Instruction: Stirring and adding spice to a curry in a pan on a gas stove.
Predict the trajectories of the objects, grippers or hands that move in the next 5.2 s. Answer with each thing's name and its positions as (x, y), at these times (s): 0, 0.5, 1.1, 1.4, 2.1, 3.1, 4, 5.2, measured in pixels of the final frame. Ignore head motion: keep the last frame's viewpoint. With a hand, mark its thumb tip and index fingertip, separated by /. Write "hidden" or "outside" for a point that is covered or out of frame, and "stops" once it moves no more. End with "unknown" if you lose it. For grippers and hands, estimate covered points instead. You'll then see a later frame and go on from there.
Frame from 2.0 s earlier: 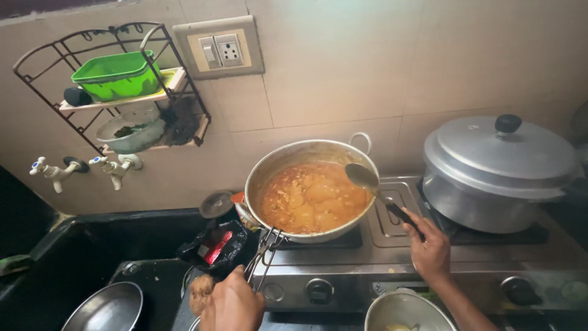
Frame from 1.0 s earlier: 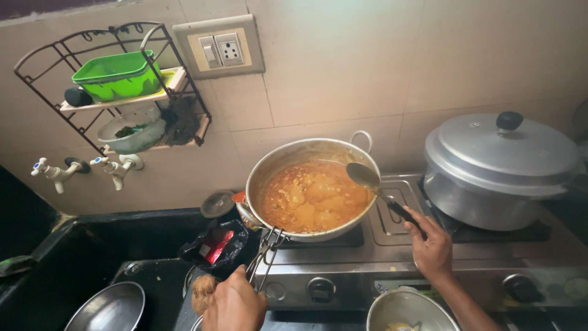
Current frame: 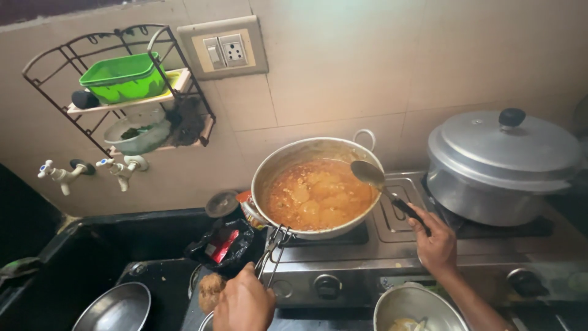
steel wire pot tongs: (272, 254) (269, 255) (261, 249) stops
left hand: (267, 291)/(249, 264) (255, 282)/(250, 270) (249, 283)/(239, 257) (251, 284)/(241, 259) (257, 291)/(239, 260) (256, 290)/(243, 270) (255, 290)/(238, 261) (255, 289)/(242, 267)

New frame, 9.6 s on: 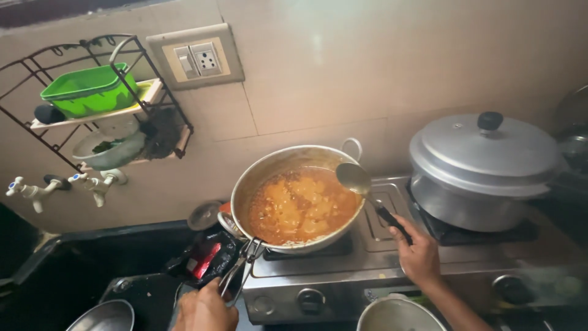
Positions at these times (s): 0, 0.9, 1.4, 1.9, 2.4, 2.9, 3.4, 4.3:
steel ladle with black handle: (371, 200) (374, 202) (374, 204) (374, 207) (367, 195) (323, 161) (304, 192) (304, 225)
left hand: (227, 309)/(224, 290) (234, 311)/(217, 280) (224, 307)/(219, 284) (226, 314)/(219, 289) (224, 312)/(215, 287) (235, 316)/(220, 287) (238, 319)/(223, 288) (228, 314)/(215, 290)
right hand: (391, 230)/(394, 215) (393, 232)/(397, 218) (391, 234)/(396, 220) (388, 237)/(391, 223) (388, 222)/(390, 210) (339, 159)/(337, 157) (315, 191)/(317, 183) (310, 220)/(324, 215)

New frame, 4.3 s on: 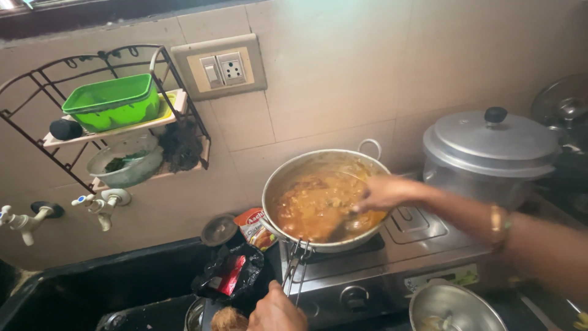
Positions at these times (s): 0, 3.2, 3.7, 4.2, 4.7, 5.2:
steel ladle with black handle: (347, 217) (368, 160) (386, 179) (372, 160) (305, 192) (311, 201)
steel wire pot tongs: (296, 268) hidden hidden (292, 268) (293, 270) (281, 273)
right hand: (356, 211)/(363, 206) (371, 139)/(374, 138) (401, 165)/(404, 162) (380, 166)/(390, 161) (337, 184)/(317, 180) (344, 186)/(322, 193)

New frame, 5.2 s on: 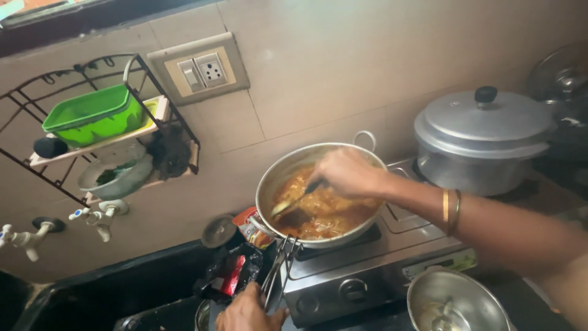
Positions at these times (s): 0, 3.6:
steel ladle with black handle: (300, 197) (371, 201)
right hand: (332, 179)/(310, 187) (388, 186)/(407, 189)

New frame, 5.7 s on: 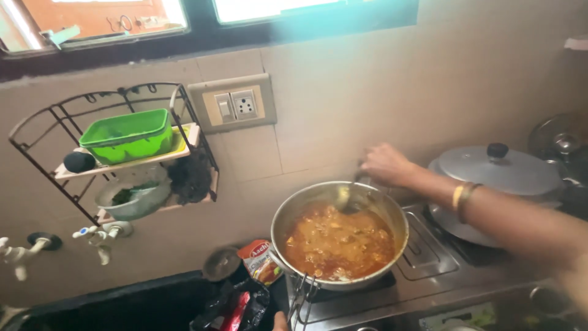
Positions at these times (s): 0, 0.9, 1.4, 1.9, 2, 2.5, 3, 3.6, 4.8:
steel ladle with black handle: (353, 184) (375, 200) (313, 219) (364, 244) (366, 215) (390, 224) (409, 225) (397, 232) (373, 197)
steel wire pot tongs: hidden hidden (299, 301) (297, 308) (292, 307) (290, 302) (289, 310) (293, 308) (287, 306)
right hand: (368, 174)/(358, 176) (383, 200)/(389, 198) (338, 215)/(326, 212) (374, 221)/(362, 232) (387, 205)/(369, 212) (401, 223)/(408, 216) (441, 237)/(436, 223) (401, 226)/(409, 216) (394, 204)/(382, 196)

